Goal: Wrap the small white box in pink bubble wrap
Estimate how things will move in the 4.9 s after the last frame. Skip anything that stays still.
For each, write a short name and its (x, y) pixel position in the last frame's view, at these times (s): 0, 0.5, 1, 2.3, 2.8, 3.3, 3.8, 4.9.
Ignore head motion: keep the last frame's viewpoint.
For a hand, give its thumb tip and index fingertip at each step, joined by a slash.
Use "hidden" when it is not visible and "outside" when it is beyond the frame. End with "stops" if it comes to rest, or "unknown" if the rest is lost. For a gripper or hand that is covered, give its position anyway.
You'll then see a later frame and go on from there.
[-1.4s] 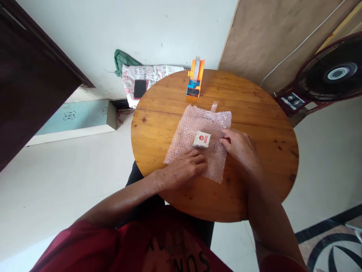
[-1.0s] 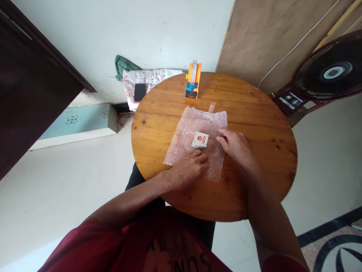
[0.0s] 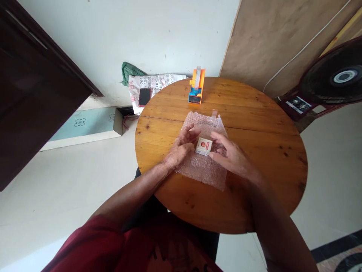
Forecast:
small white box with red logo: (204, 147) (213, 142) (224, 144) (259, 156) (259, 156) (259, 156) (259, 156) (255, 156)
pink bubble wrap sheet: (204, 150) (204, 149) (203, 148) (205, 147) (204, 146) (205, 146) (203, 144) (197, 146)
left hand: (193, 147)/(193, 124) (198, 151)/(196, 125) (214, 167)/(209, 132) (214, 176)/(215, 147) (199, 160)/(200, 139) (200, 164)/(196, 138) (198, 166)/(196, 139) (212, 178)/(214, 161)
right hand: (210, 153)/(209, 133) (212, 149)/(212, 140) (223, 148)/(224, 142) (218, 136)/(221, 128) (217, 137)/(221, 127) (217, 141)/(220, 129) (219, 146)/(221, 137) (247, 158)/(249, 142)

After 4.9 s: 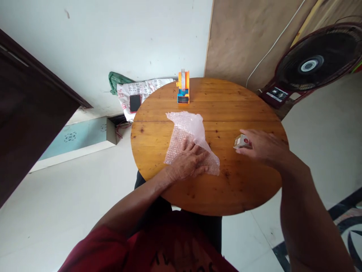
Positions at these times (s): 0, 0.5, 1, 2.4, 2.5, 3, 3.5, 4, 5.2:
small white box with red logo: (243, 143) (210, 165) (175, 139) (197, 142) stops
right hand: (237, 146)/(237, 132) (213, 167)/(206, 151) (173, 136)/(176, 135) (199, 148)/(196, 139) (198, 149)/(196, 140) (197, 150)/(196, 141) (197, 150)/(195, 141) (198, 148)/(194, 138) (200, 142)/(197, 133)

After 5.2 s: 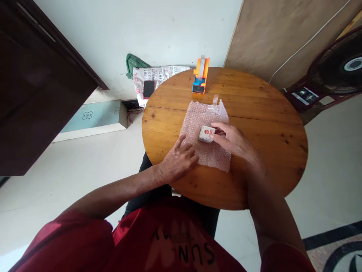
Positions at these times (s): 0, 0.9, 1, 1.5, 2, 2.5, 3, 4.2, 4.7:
pink bubble wrap sheet: (206, 136) (205, 129) (206, 129) (207, 128) (211, 124) (209, 127) (206, 130) (198, 131) (199, 130)
left hand: (193, 159)/(192, 160) (194, 155)/(196, 156) (194, 153)/(197, 155) (199, 148)/(200, 149) (203, 127)/(205, 128) (204, 132)/(203, 134) (200, 135)/(201, 136) (179, 133)/(174, 130) (191, 135)/(184, 137)
right hand: (211, 134)/(209, 126) (209, 139)/(206, 128) (208, 138)/(206, 128) (209, 134)/(207, 125) (218, 131)/(217, 126) (216, 133)/(218, 137) (212, 137)/(215, 140) (205, 139)/(203, 141) (205, 140)/(203, 142)

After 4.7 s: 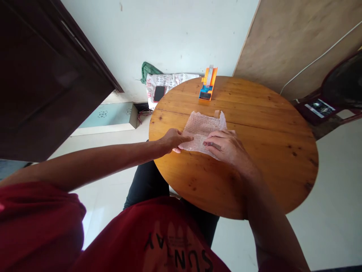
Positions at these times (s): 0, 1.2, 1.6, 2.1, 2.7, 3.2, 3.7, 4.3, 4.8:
pink bubble wrap sheet: (202, 134) (209, 132) (211, 132) (211, 131) (215, 139) stops
left hand: (194, 139)/(187, 140) (200, 140)/(200, 138) (204, 141)/(204, 140) (204, 143)/(208, 145) (207, 144)/(206, 149) stops
right hand: (207, 144)/(205, 146) (205, 146)/(204, 147) (203, 146)/(203, 147) (208, 146)/(206, 149) (228, 132)/(225, 135) (221, 129)/(225, 134) (216, 130)/(212, 127) (235, 138)/(235, 134) (220, 149)/(222, 153)

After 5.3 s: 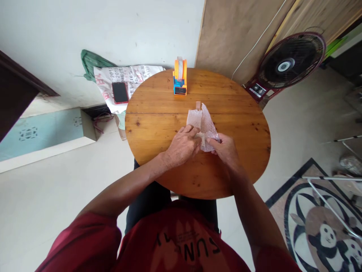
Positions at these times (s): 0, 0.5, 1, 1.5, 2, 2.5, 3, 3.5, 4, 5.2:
pink bubble wrap sheet: (203, 130) (197, 127) (195, 128) (196, 127) (197, 128) (197, 121) (197, 123) (198, 130) (197, 129) (198, 127)
left hand: (200, 143)/(197, 145) (201, 144)/(200, 143) (191, 144)/(197, 138) (197, 138)/(197, 134) (193, 140)/(196, 137) (194, 135)/(202, 133) (195, 136)/(201, 135) (198, 137)/(201, 134) (196, 138)/(200, 137) (195, 137)/(199, 136)
right hand: (207, 139)/(211, 144) (202, 135)/(204, 140) (203, 139)/(199, 140) (203, 142)/(198, 145) (207, 143)/(202, 141) (200, 146)/(200, 147) (201, 145)/(200, 144) (201, 127)/(195, 128) (198, 111)/(204, 118) (200, 112)/(207, 117)

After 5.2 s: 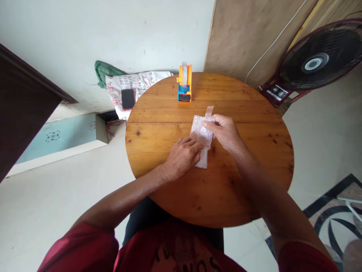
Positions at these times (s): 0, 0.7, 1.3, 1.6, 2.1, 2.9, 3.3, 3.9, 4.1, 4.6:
pink bubble wrap sheet: (201, 139) (199, 140) (198, 144) (200, 146) (198, 157) (195, 159) (195, 162) (195, 165) (196, 165) (202, 143)
right hand: (204, 123)/(212, 129) (198, 123)/(207, 128) (198, 130)/(206, 135) (203, 137)/(209, 143) (204, 157)/(200, 157) (203, 165)/(199, 167) (202, 168)/(196, 170) (203, 172)/(195, 171) (203, 169)/(195, 170) (203, 156)/(205, 128)

